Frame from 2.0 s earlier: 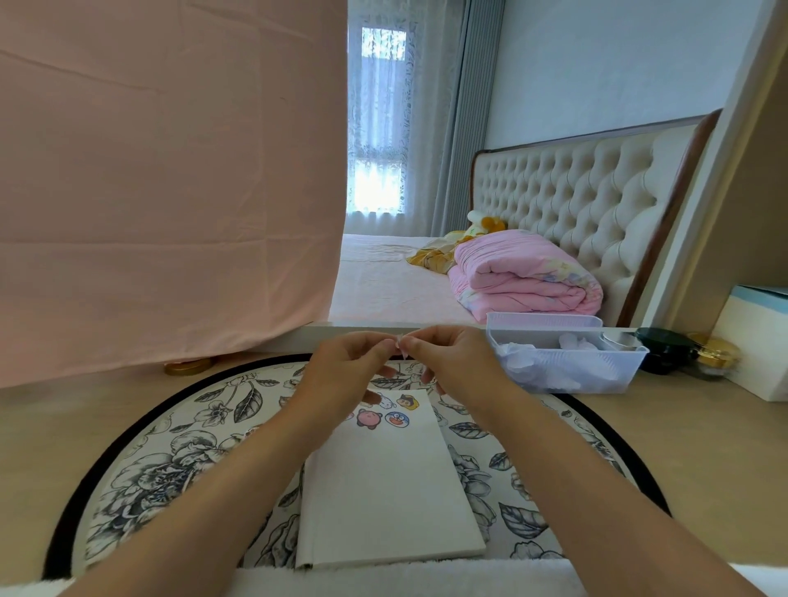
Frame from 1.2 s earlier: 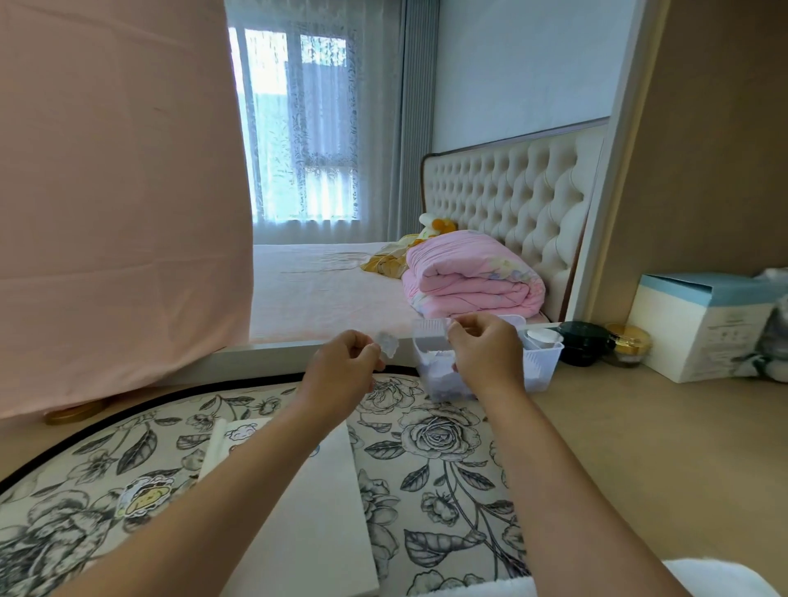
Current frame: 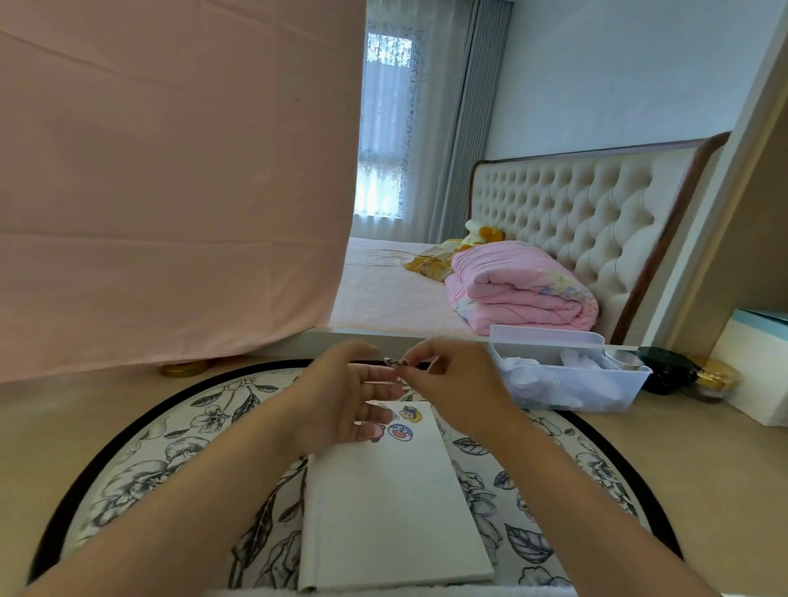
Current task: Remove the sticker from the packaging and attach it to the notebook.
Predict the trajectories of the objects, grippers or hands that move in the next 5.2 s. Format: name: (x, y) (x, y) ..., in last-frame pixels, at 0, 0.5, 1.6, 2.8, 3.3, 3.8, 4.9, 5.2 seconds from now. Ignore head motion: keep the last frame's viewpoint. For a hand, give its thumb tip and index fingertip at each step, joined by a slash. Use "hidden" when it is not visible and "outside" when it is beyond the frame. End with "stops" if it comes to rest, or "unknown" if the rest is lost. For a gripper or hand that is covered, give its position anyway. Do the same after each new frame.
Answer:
black-and-white cartoon sticker: (394, 363) (399, 373) (407, 393) (423, 434) (429, 433) (426, 436) (435, 437) (432, 441)
left hand: (383, 357)/(403, 384) (387, 367)/(393, 375) (396, 385)/(399, 399) (402, 423)/(410, 404) (397, 430)/(426, 432) (416, 441)/(431, 419) (434, 456)/(446, 450) (434, 453)/(449, 446)
right hand: (397, 367)/(402, 368) (405, 376)/(404, 374) (409, 387)/(415, 398) (422, 427)/(442, 438) (437, 417)/(436, 429) (448, 446)/(425, 427) (451, 443)/(427, 417) (451, 443)/(413, 420)

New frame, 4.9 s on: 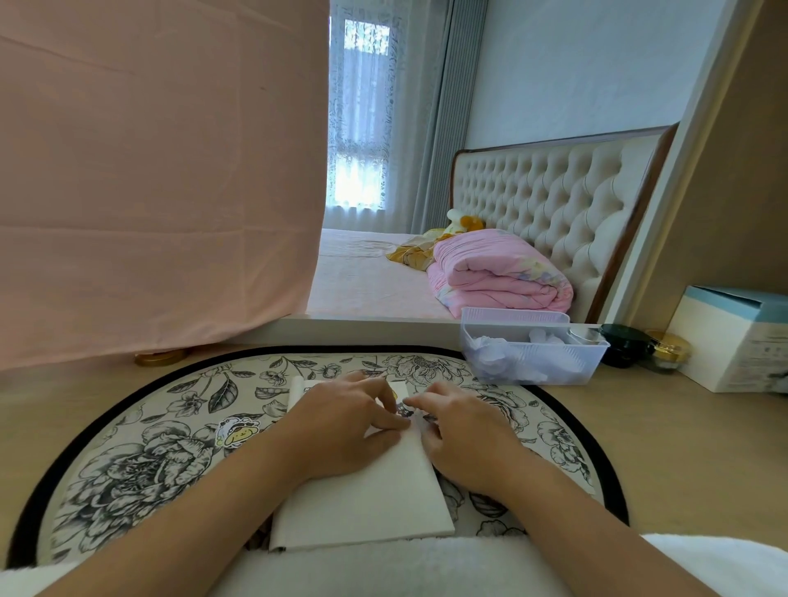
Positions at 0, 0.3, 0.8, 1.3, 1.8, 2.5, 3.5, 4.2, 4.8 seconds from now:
white outlined cartoon sticker: hidden hidden hidden hidden hidden (240, 428) (206, 389) (228, 388) (231, 407)
white sticker backing paper: hidden hidden hidden hidden hidden (240, 428) (206, 389) (228, 388) (231, 407)
left hand: (402, 428)/(416, 423) (402, 425)/(418, 419) (395, 426)/(397, 420) (400, 428)/(404, 406) (303, 394)/(318, 367) (237, 431)/(246, 403) (209, 390)/(205, 393) (217, 388)/(230, 398) (226, 407)/(226, 407)
right hand: (420, 416)/(398, 394) (420, 417)/(385, 397) (419, 419)/(390, 395) (432, 421)/(406, 410) (346, 399)/(329, 385) (229, 433)/(244, 416) (238, 418)/(240, 409) (241, 388)/(236, 405) (247, 395)/(242, 410)

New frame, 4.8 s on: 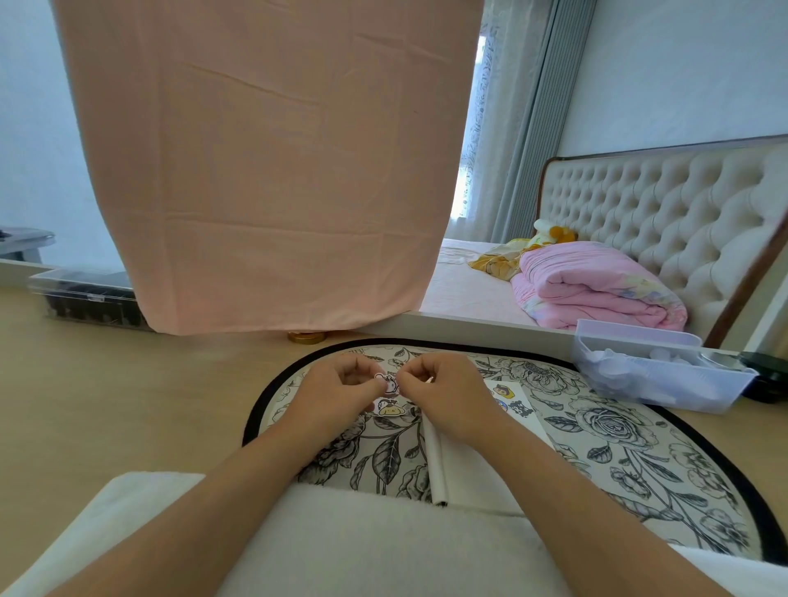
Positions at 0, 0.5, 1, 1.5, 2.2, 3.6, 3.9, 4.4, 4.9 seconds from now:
left hand: (384, 382)/(384, 381) (386, 386)/(390, 386) (390, 381)/(394, 380) (389, 373)/(391, 372) (387, 375)/(391, 375) (390, 369)/(393, 368) (386, 364)/(387, 364) (391, 371)/(397, 372) (390, 368)/(394, 371)
right hand: (400, 374)/(396, 387) (393, 383)/(392, 382) (399, 370)/(398, 381) (399, 362)/(398, 382) (400, 366)/(395, 381) (401, 364)/(395, 384) (399, 359)/(393, 374) (398, 367)/(393, 380) (400, 358)/(393, 367)

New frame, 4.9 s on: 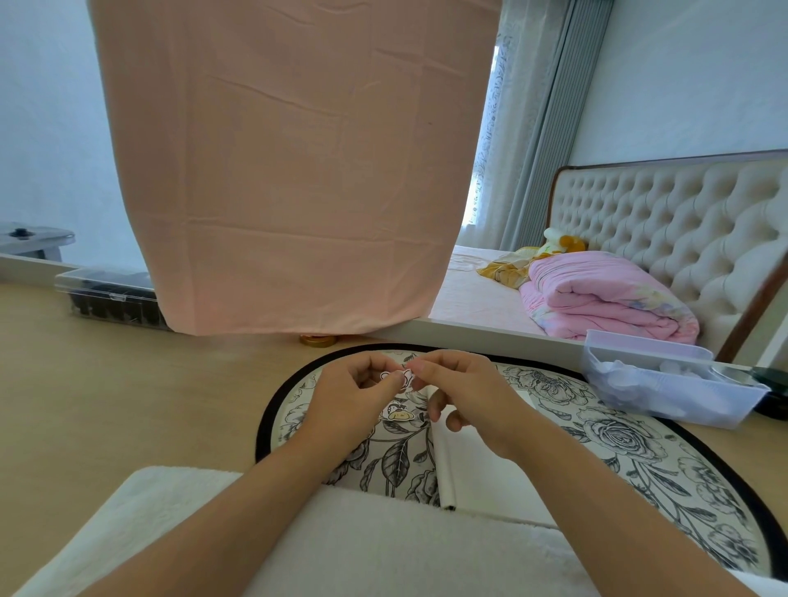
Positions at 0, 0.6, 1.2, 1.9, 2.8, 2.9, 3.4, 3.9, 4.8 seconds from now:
white outlined cartoon sticker: (405, 377) (408, 380) (408, 372) (411, 371) (409, 374) (408, 373) (409, 376) (409, 375) (536, 360)
white sticker backing paper: (406, 377) (410, 380) (409, 372) (412, 371) (410, 374) (409, 373) (410, 376) (412, 375) (555, 359)
left hand: (401, 373)/(406, 376) (403, 377)/(408, 378) (403, 373)/(406, 373) (411, 369)/(413, 370) (405, 373)/(413, 375) (405, 372)/(412, 376) (403, 371)/(411, 379) (404, 370)/(411, 379) (523, 351)/(523, 361)
right hand: (412, 364)/(405, 372) (415, 372)/(417, 394) (415, 366)/(412, 390) (413, 365)/(405, 380) (414, 371)/(406, 379) (413, 369)/(404, 379) (414, 371)/(406, 380) (418, 371)/(409, 384) (567, 353)/(565, 362)

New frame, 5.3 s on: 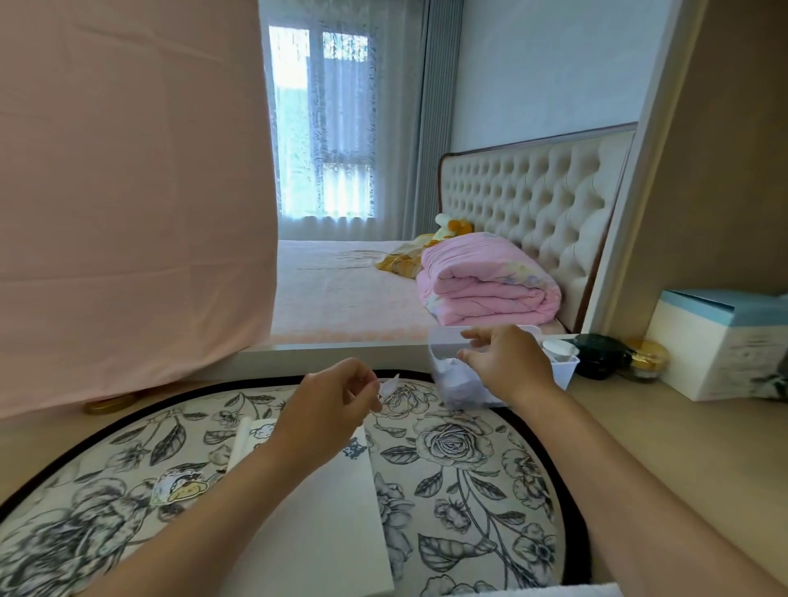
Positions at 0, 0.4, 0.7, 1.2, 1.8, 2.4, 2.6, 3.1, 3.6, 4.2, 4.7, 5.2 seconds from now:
white outlined cartoon sticker: (388, 388) (329, 401) (269, 413) (245, 423) (257, 470) (254, 473) (255, 474) (247, 483) (248, 483) (238, 487) (248, 485) (245, 484)
left hand: (376, 383)/(379, 391) (314, 400)/(321, 414) (265, 416)/(265, 423) (226, 420)/(234, 426) (249, 485)/(260, 420) (248, 486)/(260, 421) (243, 489)/(250, 462) (237, 488)/(253, 480) (233, 492)/(258, 480) (230, 495)/(249, 489) (236, 495)/(264, 469) (241, 504)/(250, 490)
right hand: (457, 351)/(460, 332) (336, 412)/(336, 387) (282, 409)/(283, 411) (260, 424)/(263, 419) (261, 465)/(272, 468) (259, 467)/(274, 466) (259, 470)/(272, 466) (280, 453)/(263, 451) (274, 495)/(256, 471) (262, 500)/(253, 477) (264, 510)/(262, 494) (261, 505)/(271, 504)

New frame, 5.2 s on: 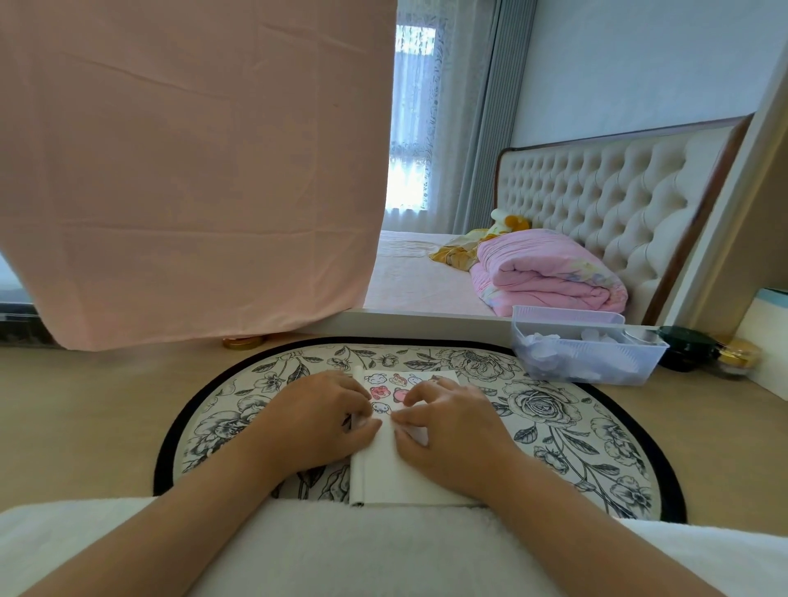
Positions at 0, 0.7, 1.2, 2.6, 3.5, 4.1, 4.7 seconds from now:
yellow cartoon sticker: hidden (312, 406) (307, 403) (397, 359) (407, 379) stops
left hand: (383, 419)/(377, 415) (296, 392)/(306, 382) (307, 403)/(309, 388) (394, 351)/(395, 357) (403, 378)/(406, 389) (395, 377)/(397, 384) (398, 377)/(400, 386)
right hand: (395, 423)/(393, 429) (322, 388)/(313, 377) (311, 383)/(311, 384) (408, 360)/(404, 364) (410, 378)/(418, 387) (407, 374)/(407, 385) (409, 373)/(404, 384)

